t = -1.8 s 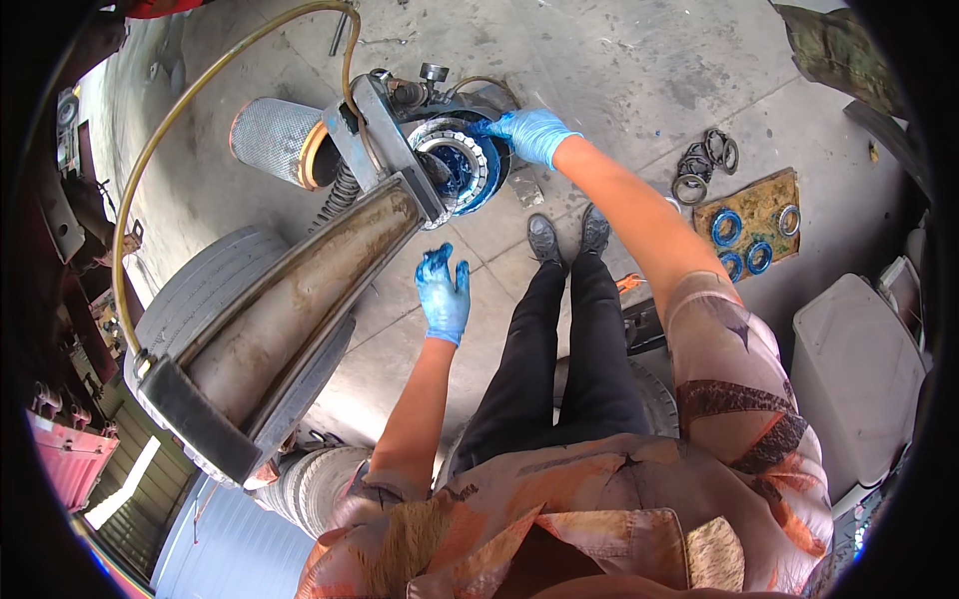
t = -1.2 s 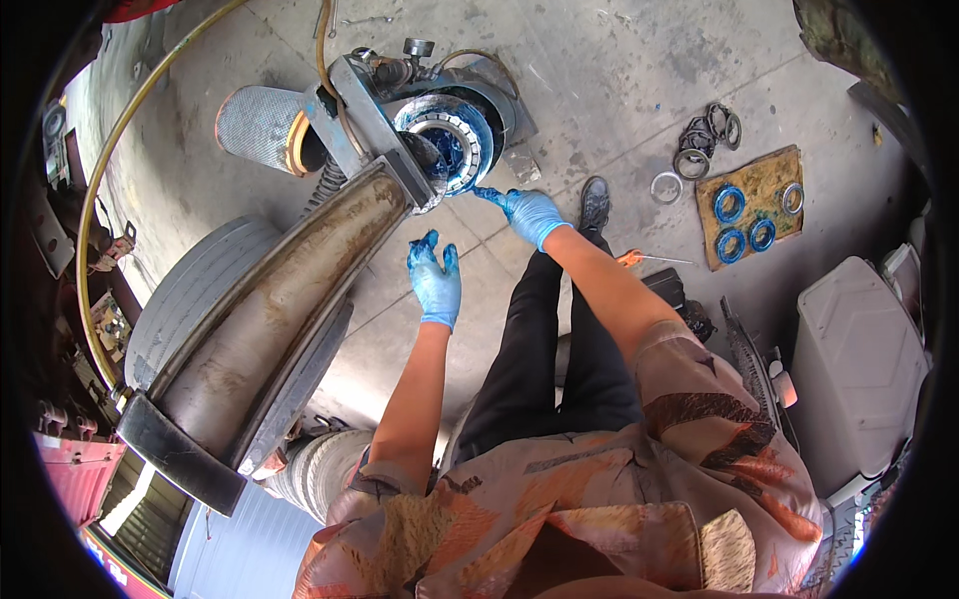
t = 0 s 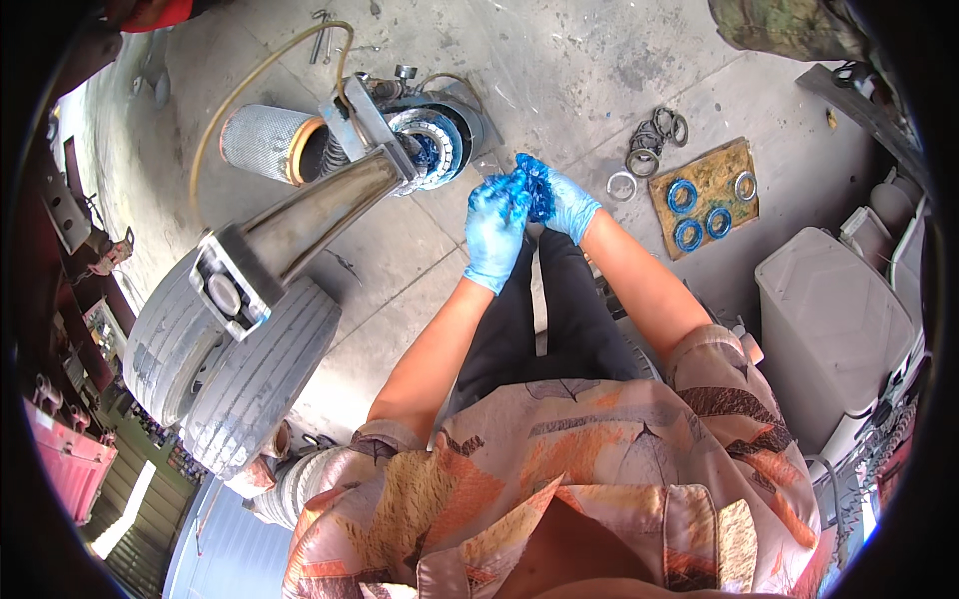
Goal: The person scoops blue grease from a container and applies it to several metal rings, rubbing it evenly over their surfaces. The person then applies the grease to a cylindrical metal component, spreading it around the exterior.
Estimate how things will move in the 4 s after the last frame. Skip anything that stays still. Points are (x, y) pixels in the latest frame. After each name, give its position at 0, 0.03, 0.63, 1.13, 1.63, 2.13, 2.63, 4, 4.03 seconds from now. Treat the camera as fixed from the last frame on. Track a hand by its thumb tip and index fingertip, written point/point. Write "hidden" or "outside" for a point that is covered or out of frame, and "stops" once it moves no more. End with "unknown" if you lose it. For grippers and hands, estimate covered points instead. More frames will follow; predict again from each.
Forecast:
left hand: (525, 194)/(524, 184) (529, 201)/(529, 189) (520, 269)/(519, 249) (410, 333)/(381, 324) (305, 370)/(321, 346) (265, 340)/(282, 366) (299, 349)/(305, 369) (466, 178)/(454, 153) (466, 179)/(454, 155)
right hand: (523, 155)/(513, 164) (525, 156)/(515, 165) (474, 197)/(465, 198) (380, 298)/(390, 299) (342, 352)/(341, 345) (440, 283)/(404, 268) (701, 247)/(686, 234) (652, 348)/(647, 348) (651, 348)/(646, 349)

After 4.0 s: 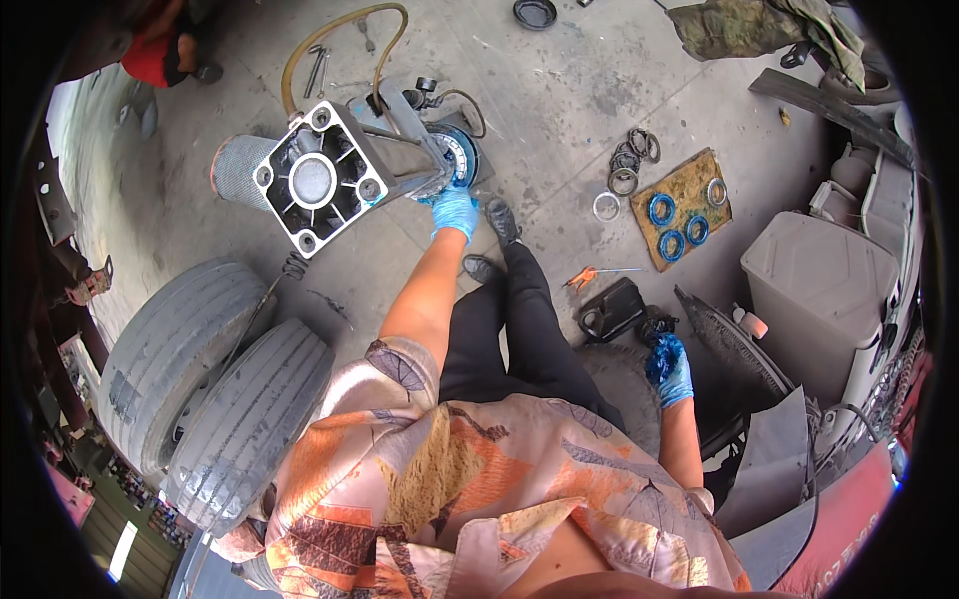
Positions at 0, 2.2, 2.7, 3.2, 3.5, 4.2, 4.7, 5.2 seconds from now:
left hand: (473, 200)/(461, 178) (377, 365)/(381, 374) (382, 368)/(387, 377) (382, 367)/(388, 378) (381, 361)/(385, 367) (374, 245)/(376, 237) (365, 207)/(361, 195) (378, 193)/(374, 180)
right hand: (669, 336)/(666, 337) (664, 250)/(658, 260) (661, 253)/(654, 264) (658, 248)/(650, 254) (647, 227)/(637, 228) (481, 152)/(473, 145) (415, 141)/(413, 136) (446, 147)/(439, 145)

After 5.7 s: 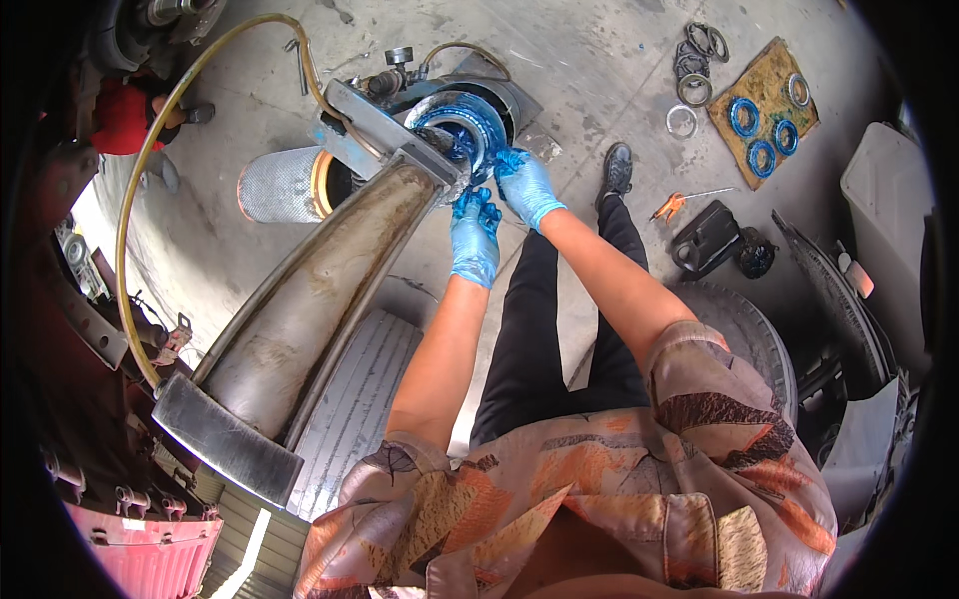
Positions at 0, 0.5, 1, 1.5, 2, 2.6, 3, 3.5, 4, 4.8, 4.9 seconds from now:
large tapered roller bearing: (454, 141) (454, 141) (454, 136) (455, 138) (456, 136) (453, 136) (450, 149) (449, 205) (493, 245) (684, 408) (707, 552)
left hand: (477, 195)/(474, 183) (498, 195)/(493, 183) (485, 160)/(468, 150) (485, 157)/(467, 148) (494, 170)/(473, 162) (478, 175)/(456, 156) (476, 175)/(448, 158) (459, 208)/(452, 197) (441, 244)/(467, 223) (495, 553)/(664, 319) outside/(713, 558)
right hand: (498, 161)/(493, 159) (492, 168)/(487, 164) (507, 146)/(503, 146) (521, 144)/(517, 144) (503, 152)/(502, 160) (517, 144)/(519, 151) (534, 165)/(531, 168) (533, 190)/(532, 194) (533, 208)/(530, 206) (814, 364)/(821, 239) unknown

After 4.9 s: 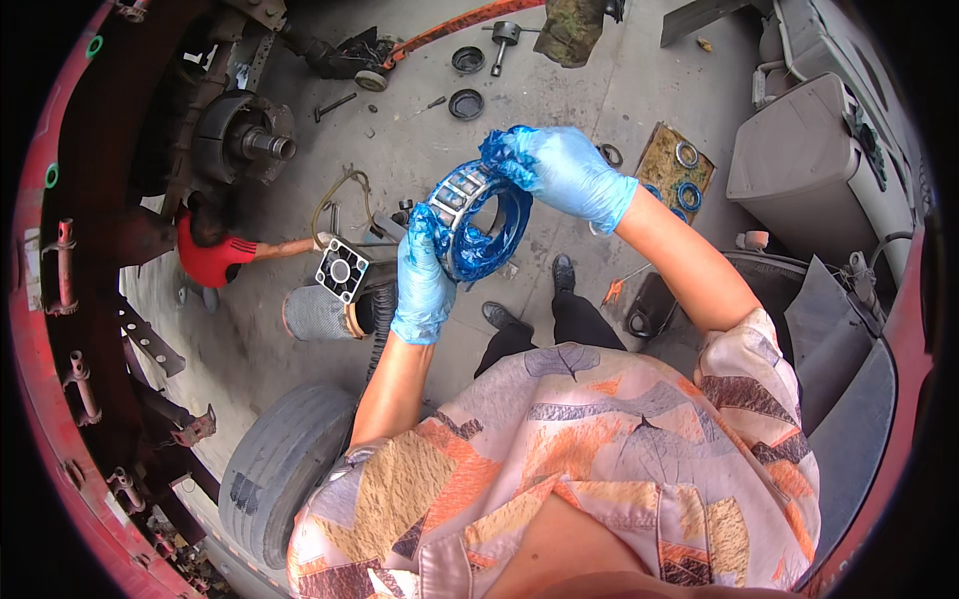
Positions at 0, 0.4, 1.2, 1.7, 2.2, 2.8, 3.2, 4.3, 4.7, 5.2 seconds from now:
large tapered roller bearing: (478, 220) (460, 221) (421, 208) (425, 179) (416, 138) (413, 147) (384, 170) (410, 201) (416, 189) (415, 157)
left hand: (419, 212)/(452, 194) (384, 213)/(434, 193) (361, 189)/(397, 169) (351, 178)/(393, 162) (413, 166)/(395, 129) (415, 161)/(391, 140) (385, 180)/(372, 164) (433, 214)/(417, 185) (434, 214)/(413, 190) (410, 211)/(397, 162)
right hand: (503, 171)/(491, 157) (518, 126)/(504, 126) (433, 177)/(389, 134) (435, 156)/(433, 153) (440, 108)/(440, 96) (426, 167)/(407, 171) (466, 180)/(440, 188) (415, 178)/(373, 168) (425, 163)/(416, 145) (428, 164)/(413, 172)

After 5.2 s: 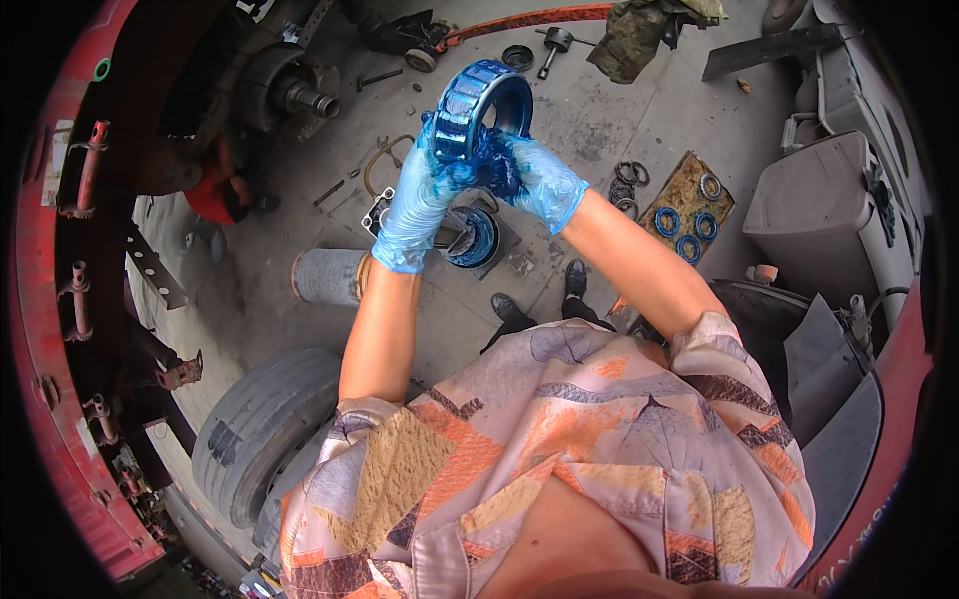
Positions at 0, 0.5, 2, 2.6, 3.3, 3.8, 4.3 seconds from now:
large tapered roller bearing: (481, 121) (480, 130) (460, 148) (464, 157) (477, 171) (479, 167) (480, 141)
left hand: (478, 160)/(467, 120) (488, 133)/(479, 105) (423, 123)/(449, 125) (441, 135)/(452, 133) (485, 183)/(471, 162) (494, 185)/(483, 160) (471, 179)/(465, 140)
right hand: (486, 134)/(472, 137) (497, 106)/(497, 105) (502, 150)/(488, 142) (489, 158)/(475, 165) (514, 114)/(502, 103) (493, 142)/(493, 127) (488, 147)/(481, 158)

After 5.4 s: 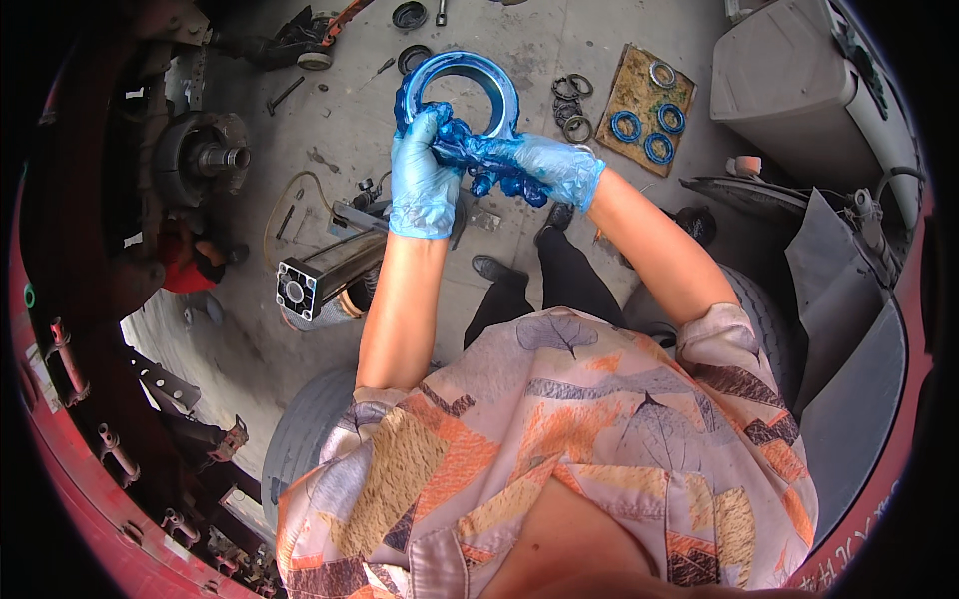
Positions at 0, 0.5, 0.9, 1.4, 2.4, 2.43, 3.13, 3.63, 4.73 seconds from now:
large tapered roller bearing: (457, 108) (527, 101) (527, 87) (534, 67) (583, 61) (587, 63) (628, 50) (611, 19) (607, 40)
left hand: (439, 112)/(435, 106) (493, 76)/(517, 79) (476, 52)/(524, 65) (492, 22)/(544, 45) (544, 45)/(577, 45) (545, 47)/(576, 47) (595, 4)/(630, 38) outside/(627, 0) (588, 11)/(610, 30)
right hand: (468, 151)/(476, 177) (544, 79)/(527, 84) (555, 83)/(554, 93) (533, 45)/(526, 41) (618, 66)/(619, 71) (624, 68)/(623, 75) (625, 33)/(621, 32) (621, 26)/(622, 53) (624, 40)/(623, 49)

